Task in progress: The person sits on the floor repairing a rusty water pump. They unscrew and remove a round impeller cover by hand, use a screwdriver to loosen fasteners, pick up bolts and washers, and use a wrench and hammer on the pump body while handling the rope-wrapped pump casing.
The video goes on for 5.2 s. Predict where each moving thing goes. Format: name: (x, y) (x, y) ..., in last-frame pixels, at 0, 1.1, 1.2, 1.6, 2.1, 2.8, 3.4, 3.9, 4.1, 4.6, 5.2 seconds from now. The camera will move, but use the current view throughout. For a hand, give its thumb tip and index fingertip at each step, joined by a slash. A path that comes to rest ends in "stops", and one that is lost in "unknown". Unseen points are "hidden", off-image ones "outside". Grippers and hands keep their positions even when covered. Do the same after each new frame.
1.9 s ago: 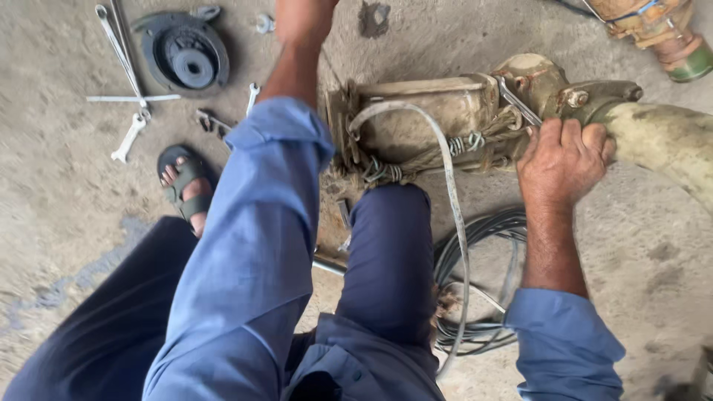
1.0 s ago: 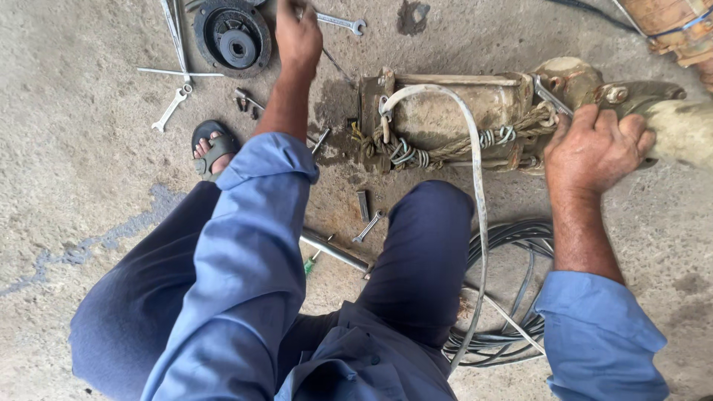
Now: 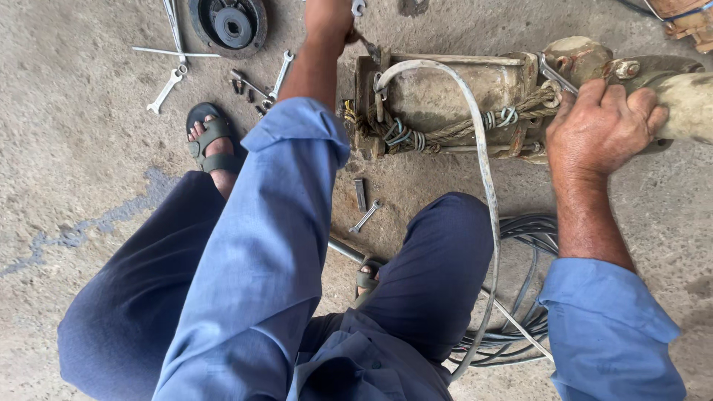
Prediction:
right hand: (576, 113)/(590, 111) (579, 95)/(584, 90) (577, 96)/(580, 97) (576, 99)/(583, 98) (579, 102)/(586, 98) (568, 100)/(585, 99) (573, 102)/(585, 101) (570, 104)/(587, 101) (572, 102)/(588, 98) (575, 99)/(588, 95) (567, 102)/(587, 97)

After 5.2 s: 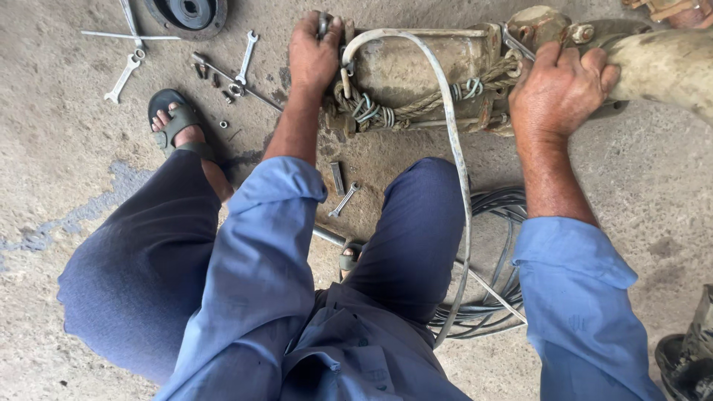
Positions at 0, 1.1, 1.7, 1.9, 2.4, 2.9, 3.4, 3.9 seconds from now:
silver steel wrench: (520, 48) (528, 47) (530, 48) (530, 48) (529, 47) (526, 48) (525, 44) (517, 33)
slim dark metal hand tool: (323, 25) (331, 17) (330, 13) (322, 28) (323, 28) (320, 26) (278, 61) (251, 135)
left hand: (336, 24)/(329, 22) (348, 11)/(331, 11) (347, 9)/(331, 10) (342, 19)/(344, 24) (347, 22)/(342, 19) (346, 27)/(344, 27) (298, 47)/(294, 49) (246, 103)/(243, 101)
right hand: (531, 72)/(550, 66) (550, 80)/(561, 72) (548, 80)/(560, 71) (549, 82)/(561, 71) (546, 79)/(560, 70) (540, 78)/(556, 69) (544, 73)/(559, 59) (547, 57)/(550, 49)

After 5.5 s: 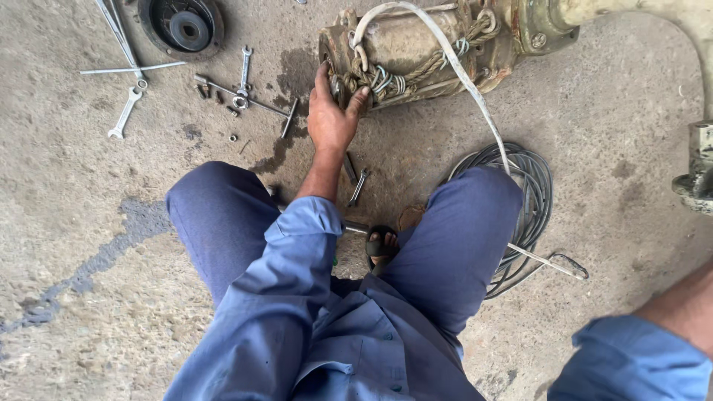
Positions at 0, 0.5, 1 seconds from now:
rope-wrapped rusty water pump: (457, 47) (452, 59) (444, 87)
slim dark metal hand tool: (338, 89) (342, 88) (324, 77)
left hand: (365, 92)/(324, 64) (363, 101)/(329, 62) (342, 97)/(324, 59)

